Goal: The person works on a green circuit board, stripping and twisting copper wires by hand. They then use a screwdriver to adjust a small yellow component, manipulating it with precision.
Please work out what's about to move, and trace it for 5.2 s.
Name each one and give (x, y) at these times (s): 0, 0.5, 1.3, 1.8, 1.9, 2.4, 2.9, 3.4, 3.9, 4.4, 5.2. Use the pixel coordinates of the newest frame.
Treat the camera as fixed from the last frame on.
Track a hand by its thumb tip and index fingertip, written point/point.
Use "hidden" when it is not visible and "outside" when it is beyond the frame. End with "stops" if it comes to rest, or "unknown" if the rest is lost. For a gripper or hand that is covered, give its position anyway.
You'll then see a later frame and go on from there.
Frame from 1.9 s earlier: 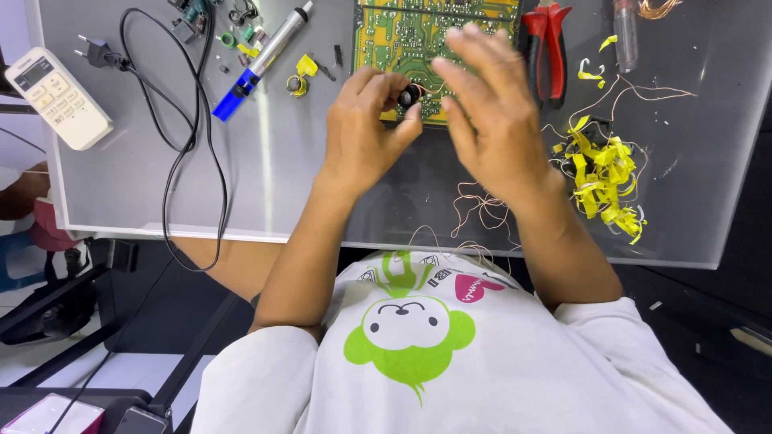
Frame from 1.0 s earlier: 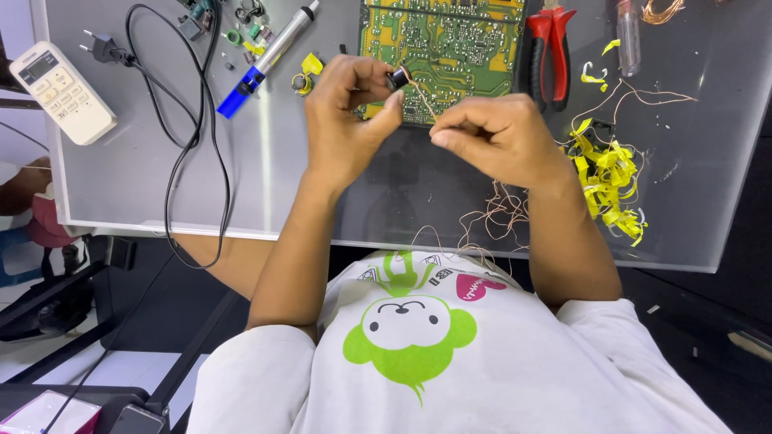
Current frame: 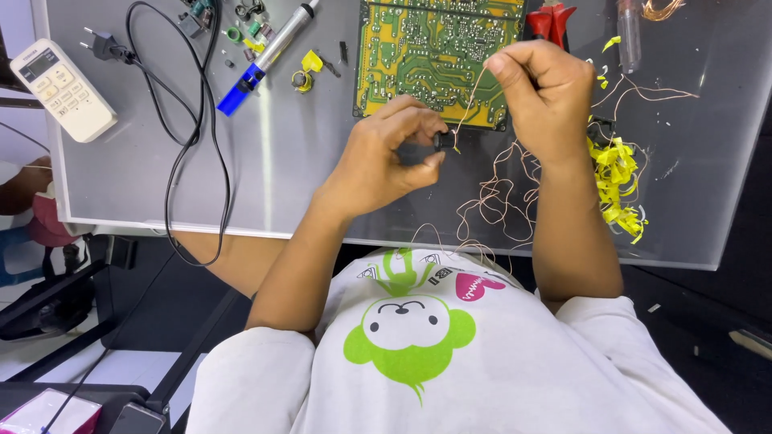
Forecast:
small black coil bobbin: (444, 140) (445, 140) (431, 102) (423, 77) (417, 77) (429, 91) (434, 113) (438, 143) (362, 86) (240, 40) (239, 38)
long thin copper wire: (495, 187) (493, 192) (501, 213) (498, 215) (498, 215) (504, 211) (500, 205) (497, 187) (489, 170) (487, 182) (519, 189)
left hand: (436, 154)/(441, 132) (439, 153)/(438, 137) (411, 97)/(431, 92) (421, 96)/(409, 76) (417, 90)/(411, 78) (424, 105)/(430, 106) (426, 125)/(436, 101) (433, 156)/(439, 131) (354, 101)/(347, 77) (251, 50)/(234, 23) (425, 134)/(434, 137)
right hand: (493, 56)/(493, 69) (485, 59)/(487, 73) (443, 118)/(446, 88) (457, 96)/(455, 98) (457, 101)/(453, 103) (467, 100)/(467, 105) (458, 93)/(441, 70) (459, 130)/(453, 130) (482, 75)/(474, 75) (471, 99)/(455, 90) (469, 110)/(472, 116)

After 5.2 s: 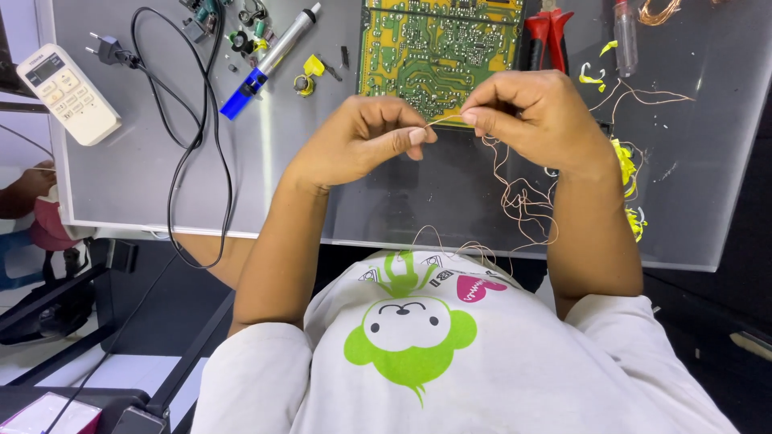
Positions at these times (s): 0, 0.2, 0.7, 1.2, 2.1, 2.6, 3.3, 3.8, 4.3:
long thin copper wire: (516, 190) (516, 191) (500, 187) (454, 177) (507, 205) (529, 157) (547, 101) (532, 16) (477, 28)
left hand: (422, 137)/(432, 139) (426, 148)/(450, 146) (402, 101)/(418, 67) (375, 46)/(403, 23) (385, 55)/outside (454, 115)/(455, 133) (318, 50)/(335, 67) (319, 65)/(335, 81) (402, 77)/(387, 110)
right hand: (465, 113)/(468, 119) (458, 118)/(459, 119) (443, 125)/(437, 122) (447, 134)/(438, 139) (440, 118)/(428, 95) (502, 84)/(493, 69) (607, 84)/(606, 86) (607, 24)/(610, 5) (436, 90)/(435, 77)

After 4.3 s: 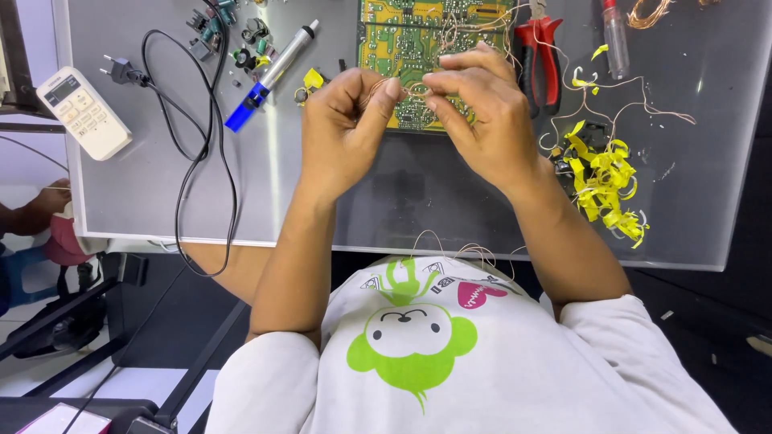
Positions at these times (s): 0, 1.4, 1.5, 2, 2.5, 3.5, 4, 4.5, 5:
long thin copper wire: (464, 36) (501, 126) (515, 121) (430, 104) (417, 64) (452, 105) (462, 107) (461, 110) (456, 92)
left hand: (393, 85)/(380, 117) (349, 76)/(322, 16) (417, 113)/(420, 68) (295, 40)/outside (314, 44)/(412, 5) (425, 81)/(415, 19) (445, 106)/(438, 101) (442, 117)/(437, 113) (436, 101)/(411, 123)
right hand: (428, 97)/(427, 84) (510, 187)/(499, 178) (553, 109)/(549, 104) (447, 123)/(445, 118) (433, 102)/(426, 97) (460, 121)/(453, 88) (485, 111)/(482, 99) (476, 122)/(482, 119) (494, 89)/(488, 84)

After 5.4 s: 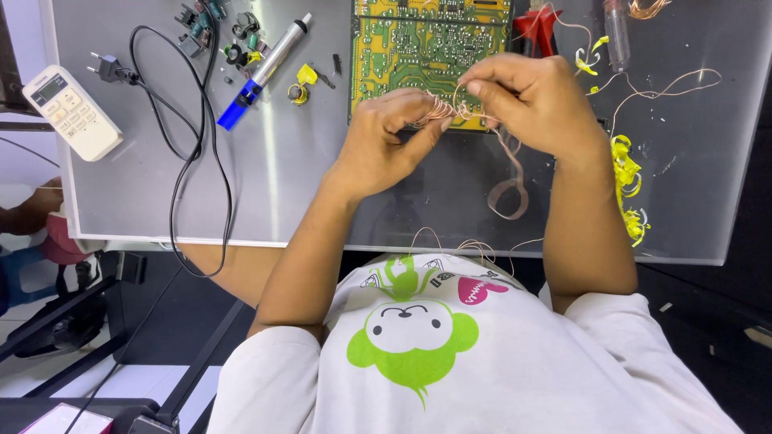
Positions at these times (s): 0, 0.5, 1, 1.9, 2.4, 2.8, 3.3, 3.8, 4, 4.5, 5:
long thin copper wire: (456, 111) (448, 95) (434, 101) (448, 126) (445, 115) (454, 112) (461, 75) (462, 111) (466, 123) (471, 127) (471, 111)
left hand: (448, 120)/(440, 123) (435, 96)/(405, 117) (405, 73)/(399, 96) (421, 89)/(415, 113) (443, 103)/(432, 129) (455, 106)/(441, 108) (400, 78)/(382, 107) (435, 117)/(407, 136) (434, 125)/(403, 143) (459, 132)/(454, 133) (439, 101)/(436, 113)
right hand: (473, 85)/(464, 84) (455, 98)/(463, 70) (467, 134)/(463, 137) (476, 158)/(465, 152) (458, 107)/(444, 99) (460, 103)/(466, 114) (531, 71)/(516, 70) (505, 83)/(500, 84) (509, 78)/(505, 81) (479, 91)/(476, 93) (471, 131)/(486, 59)

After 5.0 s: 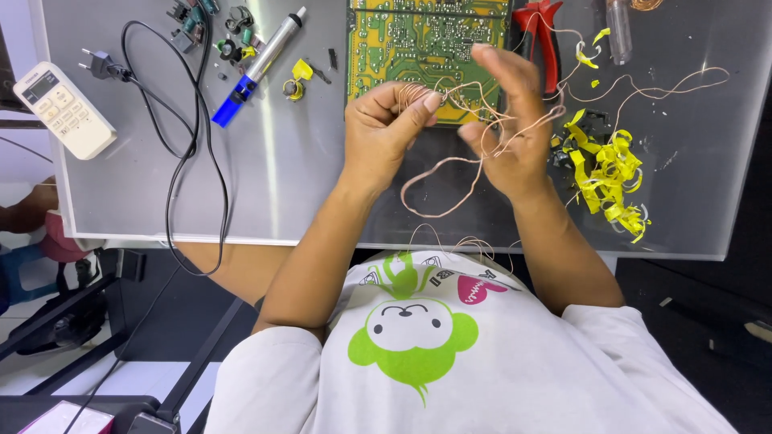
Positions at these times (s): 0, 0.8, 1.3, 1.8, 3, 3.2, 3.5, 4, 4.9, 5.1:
long thin copper wire: (468, 108) (462, 103) (448, 107) (443, 73) (418, 76) (432, 90) (364, 26) (422, 49) (434, 100) (376, 28)
left hand: (435, 98)/(432, 111) (427, 95)/(427, 106) (418, 96)/(419, 97) (381, 26)/(380, 37) (431, 80)/(391, 110) (423, 105)/(427, 132) (246, 35)/outside (442, 105)/(426, 20) (398, 117)/(446, 135) (276, 39)/outside
right hand: (468, 129)/(482, 55) (523, 136)/(505, 98) (505, 190)/(498, 189) (477, 143)/(487, 149) (459, 63)/(453, 63) (463, 38)/(466, 37) (452, 80)/(455, 90) (488, 83)/(464, 79) (482, 50)/(481, 55) (433, 124)/(429, 97)

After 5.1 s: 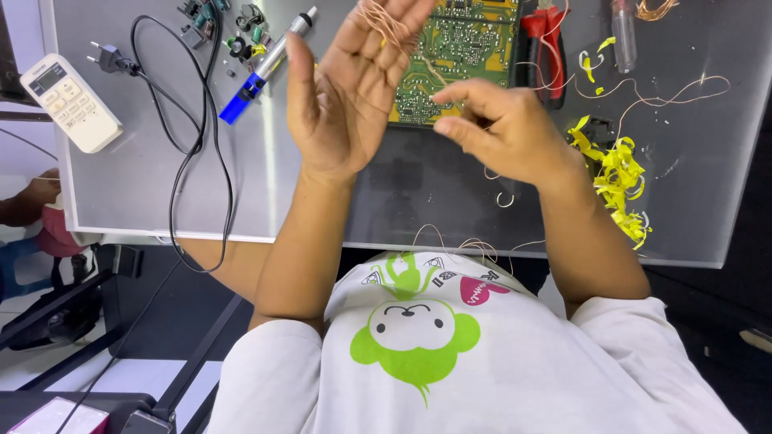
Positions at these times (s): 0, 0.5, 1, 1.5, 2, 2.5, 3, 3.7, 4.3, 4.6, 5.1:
long thin copper wire: (388, 30) (436, 126) (404, 47) (359, 35) (408, 81) (437, 120) (452, 107) (442, 115) (432, 90) (402, 24) (362, 17)
left hand: (289, 39)/outside (337, 90)/(443, 142) (407, 95)/(411, 25) (254, 62)/outside (257, 80)/(431, 44) (413, 102)/(460, 133) (454, 116)/(455, 143) (368, 75)/(484, 115) (323, 42)/(451, 113) (335, 55)/outside (190, 33)/(346, 14)
right hand: (442, 126)/(438, 100) (478, 74)/(492, 71) (500, 124)/(483, 122) (464, 100)/(459, 99) (459, 70)/(443, 61) (470, 70)/(466, 64) (459, 101)/(454, 97) (471, 65)/(479, 60) (479, 68)/(477, 69) (459, 126)/(446, 107) (450, 109)/(439, 97)

